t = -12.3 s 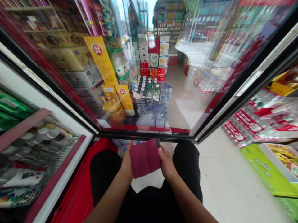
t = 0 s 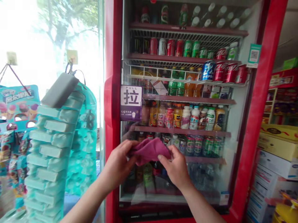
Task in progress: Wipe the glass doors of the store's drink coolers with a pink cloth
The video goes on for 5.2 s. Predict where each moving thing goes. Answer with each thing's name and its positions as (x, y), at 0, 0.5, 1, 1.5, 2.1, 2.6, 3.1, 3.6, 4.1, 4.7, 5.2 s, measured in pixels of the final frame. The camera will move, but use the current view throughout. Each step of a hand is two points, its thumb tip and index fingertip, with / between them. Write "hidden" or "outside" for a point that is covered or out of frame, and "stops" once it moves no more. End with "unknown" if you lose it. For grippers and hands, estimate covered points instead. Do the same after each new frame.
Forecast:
pink cloth: (150, 151) (147, 124) (146, 124) (143, 118) (137, 97) (138, 111) (140, 103) (137, 102) (142, 98) (179, 104) (146, 99)
left hand: (136, 155)/(141, 147) (136, 120)/(136, 109) (138, 119)/(139, 119) (139, 131)/(143, 119) (135, 109)/(136, 96) (136, 123)/(137, 109) (140, 117)/(137, 101) (136, 117)/(133, 100) (146, 116)/(140, 96) (178, 120)/(178, 100) (149, 115)/(146, 95)
right hand: (160, 155)/(163, 155) (159, 127)/(160, 126) (151, 121)/(150, 122) (146, 130)/(142, 120) (139, 106)/(136, 96) (139, 119)/(138, 110) (141, 108)/(139, 102) (135, 112)/(134, 100) (139, 110)/(140, 96) (175, 113)/(178, 99) (142, 110)/(144, 95)

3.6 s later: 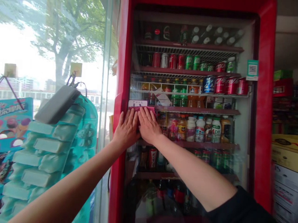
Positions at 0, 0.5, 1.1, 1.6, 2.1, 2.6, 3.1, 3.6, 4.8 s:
pink cloth: (141, 114) (147, 110) (186, 115) (151, 111) (183, 111) (208, 114) (173, 115) (190, 112) (243, 131)
left hand: (140, 130)/(138, 112) (151, 129)/(145, 108) (185, 133)/(185, 112) (155, 128)/(152, 107) (186, 128)/(182, 107) (208, 132)/(208, 110) (174, 130)/(175, 111) (193, 130)/(192, 109) (236, 152)/(245, 131)
right hand: (139, 124)/(138, 112) (144, 123)/(145, 107) (181, 125)/(185, 111) (147, 123)/(149, 107) (179, 122)/(181, 106) (204, 124)/(207, 109) (167, 125)/(170, 111) (186, 122)/(186, 109) (237, 141)/(242, 127)

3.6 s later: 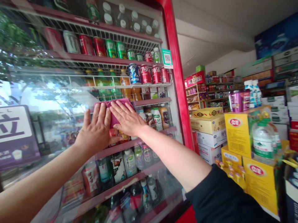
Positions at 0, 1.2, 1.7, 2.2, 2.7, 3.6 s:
pink cloth: (112, 111) (172, 116) (173, 114) (140, 122) (150, 125) (67, 163)
left hand: (121, 132)/(110, 107) (171, 137)/(173, 116) (169, 135)/(169, 115) (127, 151)/(120, 130) (94, 175)/(78, 151) (23, 218)/outside
right hand: (113, 124)/(110, 108) (171, 126)/(172, 114) (170, 119)/(173, 110) (132, 132)/(136, 115) (145, 132)/(145, 118) (53, 190)/(48, 166)

